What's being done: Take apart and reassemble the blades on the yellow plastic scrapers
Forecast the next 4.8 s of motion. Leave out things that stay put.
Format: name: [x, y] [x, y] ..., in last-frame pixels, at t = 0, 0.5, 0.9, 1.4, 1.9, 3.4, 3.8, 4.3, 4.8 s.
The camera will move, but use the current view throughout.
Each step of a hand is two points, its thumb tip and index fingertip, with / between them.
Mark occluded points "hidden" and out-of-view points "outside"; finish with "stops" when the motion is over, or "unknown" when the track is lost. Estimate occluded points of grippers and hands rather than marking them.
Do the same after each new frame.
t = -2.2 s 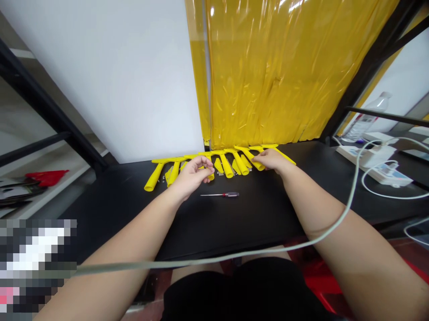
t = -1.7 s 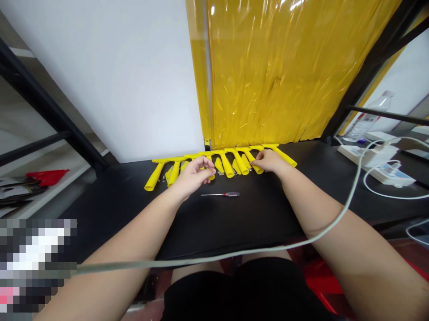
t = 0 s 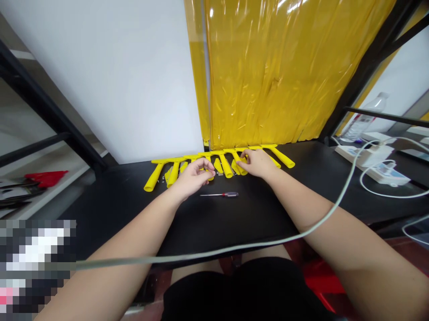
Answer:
yellow plastic scraper handle: [238, 160] [236, 158] [222, 153] [206, 170] [207, 171] [208, 173] stops
yellow blade cover plate: [245, 162] [245, 162] [245, 162] [245, 162] [244, 163] [251, 187] stops
left hand: [215, 174]/[212, 171] [216, 176]/[212, 172] [218, 167]/[217, 163] [206, 158]/[205, 162] [207, 159]/[206, 163] [210, 161]/[206, 165] stops
right hand: [238, 163]/[243, 158] [237, 164]/[239, 156] [230, 164]/[233, 156] [251, 154]/[243, 156] [249, 164]/[242, 165] [256, 167]/[247, 167] [255, 167]/[246, 167] [250, 167]/[240, 167] [247, 168]/[240, 168]

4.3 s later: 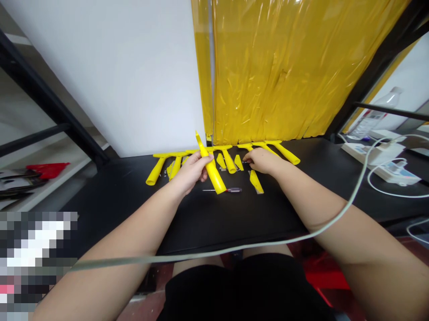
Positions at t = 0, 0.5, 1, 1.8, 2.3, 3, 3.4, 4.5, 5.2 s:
yellow plastic scraper handle: [211, 169] [211, 169] [212, 169] [212, 169] [211, 169] [211, 170] [207, 169] [201, 177] [203, 178]
yellow blade cover plate: [256, 182] [256, 182] [256, 182] [256, 182] [256, 182] [256, 182] [256, 184] [251, 192] [251, 192]
small silver screw: hidden hidden hidden hidden [247, 162] [230, 187] stops
left hand: [213, 156]/[211, 160] [213, 157]/[211, 160] [214, 157]/[211, 161] [214, 158]/[212, 161] [214, 158]/[212, 161] [215, 158]/[211, 161] [211, 160]/[212, 159] [213, 157]/[214, 164] [213, 157]/[218, 166]
right hand: [253, 163]/[243, 162] [250, 164]/[243, 164] [250, 165]/[247, 168] [252, 168]/[248, 168] [251, 168]/[246, 168] [235, 183]/[229, 185] [249, 184]/[250, 174] [251, 179]/[252, 176] [263, 185]/[254, 178]

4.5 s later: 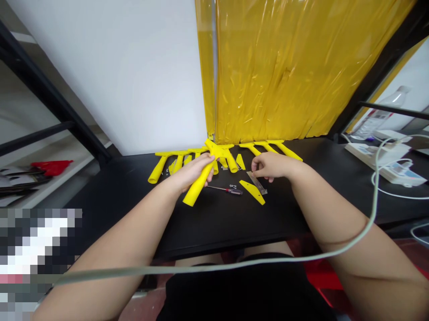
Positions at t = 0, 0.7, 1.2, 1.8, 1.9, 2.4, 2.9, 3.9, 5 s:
yellow plastic scraper handle: [203, 176] [204, 177] [202, 177] [216, 164] [217, 166] [218, 169] [221, 168] [218, 165] [220, 170]
metal scraper blade: [257, 183] [263, 182] [261, 178] [245, 162] [244, 162] [236, 167] [235, 165] [238, 160] [235, 167]
left hand: [215, 156]/[216, 163] [215, 156]/[220, 164] [215, 157]/[215, 163] [220, 172]/[219, 158] [220, 174]/[221, 159] [222, 176]/[224, 164] [222, 175]/[231, 168] [217, 171]/[222, 157] [217, 176]/[229, 159]
right hand: [253, 178]/[254, 175] [265, 185]/[256, 178] [257, 180]/[254, 173] [241, 164]/[244, 160] [239, 164]/[244, 159] [229, 170]/[237, 166] [229, 166]/[237, 162] [234, 170]/[238, 164] [235, 172]/[228, 168]

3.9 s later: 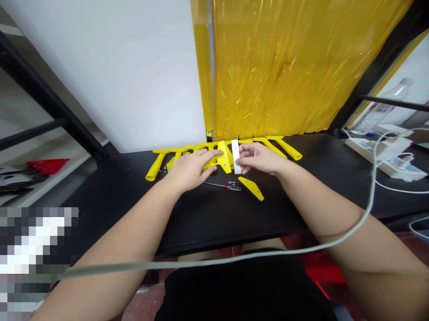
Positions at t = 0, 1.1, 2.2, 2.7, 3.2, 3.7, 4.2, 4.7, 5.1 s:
yellow plastic scraper handle: [217, 161] [218, 167] [217, 168] [216, 171] stops
yellow blade cover plate: [251, 187] [251, 187] [251, 187] [251, 187] [251, 187] [251, 187] [251, 188] [251, 167] [243, 153]
metal scraper blade: [236, 156] [234, 164] [234, 155] [230, 166] stops
left hand: [215, 168]/[221, 154] [215, 173]/[227, 156] [217, 174]/[220, 158] [217, 176]/[224, 160] [217, 176]/[226, 164] stops
right hand: [232, 167]/[236, 160] [234, 169]/[227, 165] [235, 157]/[234, 157] [227, 169]/[234, 157] [225, 171]/[230, 167] [224, 168]/[232, 166] [251, 193]/[246, 180] [249, 171]/[244, 161] [237, 151]/[256, 150]

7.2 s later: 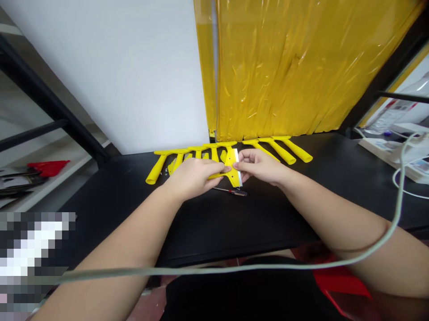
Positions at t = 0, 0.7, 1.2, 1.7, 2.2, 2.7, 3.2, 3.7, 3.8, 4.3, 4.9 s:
yellow plastic scraper handle: [219, 175] [215, 169] [216, 170] [219, 174] [223, 179] [219, 174] [219, 173] [221, 171] [222, 170] [218, 165] [194, 173]
yellow blade cover plate: [232, 167] [227, 162] [228, 164] [230, 167] [235, 178] [230, 168] [229, 167] [230, 166] [231, 166] [226, 159] [216, 145]
metal scraper blade: [239, 168] [234, 161] [234, 164] [236, 168] [241, 182] [236, 168] [232, 157] [234, 159] [234, 158] [231, 157] [217, 140]
small silver screw: hidden [234, 185] [238, 180] [238, 159] [234, 165] [228, 160] hidden hidden hidden hidden [210, 142]
left hand: [221, 177]/[226, 173] [218, 173]/[222, 170] [217, 174]/[222, 170] [220, 178]/[226, 175] [222, 183]/[228, 182] [220, 178]/[226, 173] [219, 175]/[228, 170] [221, 174]/[230, 171] [221, 173]/[230, 169] [217, 169]/[226, 165] [213, 151]/[205, 147]
right hand: [227, 169]/[237, 168] [234, 188]/[236, 189] [238, 181]/[240, 183] [239, 161]/[239, 162] [235, 167]/[236, 166] [237, 164]/[240, 159] [235, 175]/[231, 174] [232, 175]/[237, 162] [231, 175]/[236, 162] [244, 183]/[242, 179] [242, 183]/[242, 185]

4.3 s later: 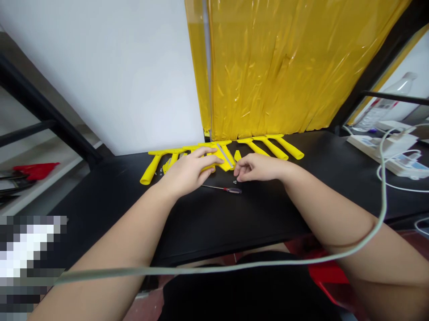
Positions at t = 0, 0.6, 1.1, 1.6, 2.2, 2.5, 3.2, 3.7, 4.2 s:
yellow plastic scraper handle: [213, 163] [189, 172] [186, 175] [195, 176] [189, 173] stops
yellow blade cover plate: [221, 158] [209, 144] [212, 148] [217, 149] [210, 148] [204, 144] [205, 145] [205, 143] [205, 142]
metal scraper blade: [225, 155] [211, 139] [215, 140] [219, 140] [212, 140] [206, 138] [207, 139] [207, 138] [207, 135]
small red-handled screwdriver: [227, 189] [227, 189] [227, 189] [227, 189] [227, 189] [224, 189] [236, 159] [237, 159] [235, 152]
small silver screw: [235, 182] [234, 179] [243, 143] [228, 157] [216, 153] hidden hidden hidden hidden
left hand: [212, 168]/[220, 164] [207, 150]/[199, 146] [203, 155]/[201, 147] [212, 159]/[205, 150] [208, 154]/[198, 148] stops
right hand: [238, 181]/[237, 177] [237, 181]/[237, 183] [241, 145]/[243, 146] [230, 158]/[232, 160] [226, 175]/[235, 167] [231, 190]/[236, 189] [236, 162]/[241, 164] [236, 164]/[240, 164] [234, 155]/[238, 153]

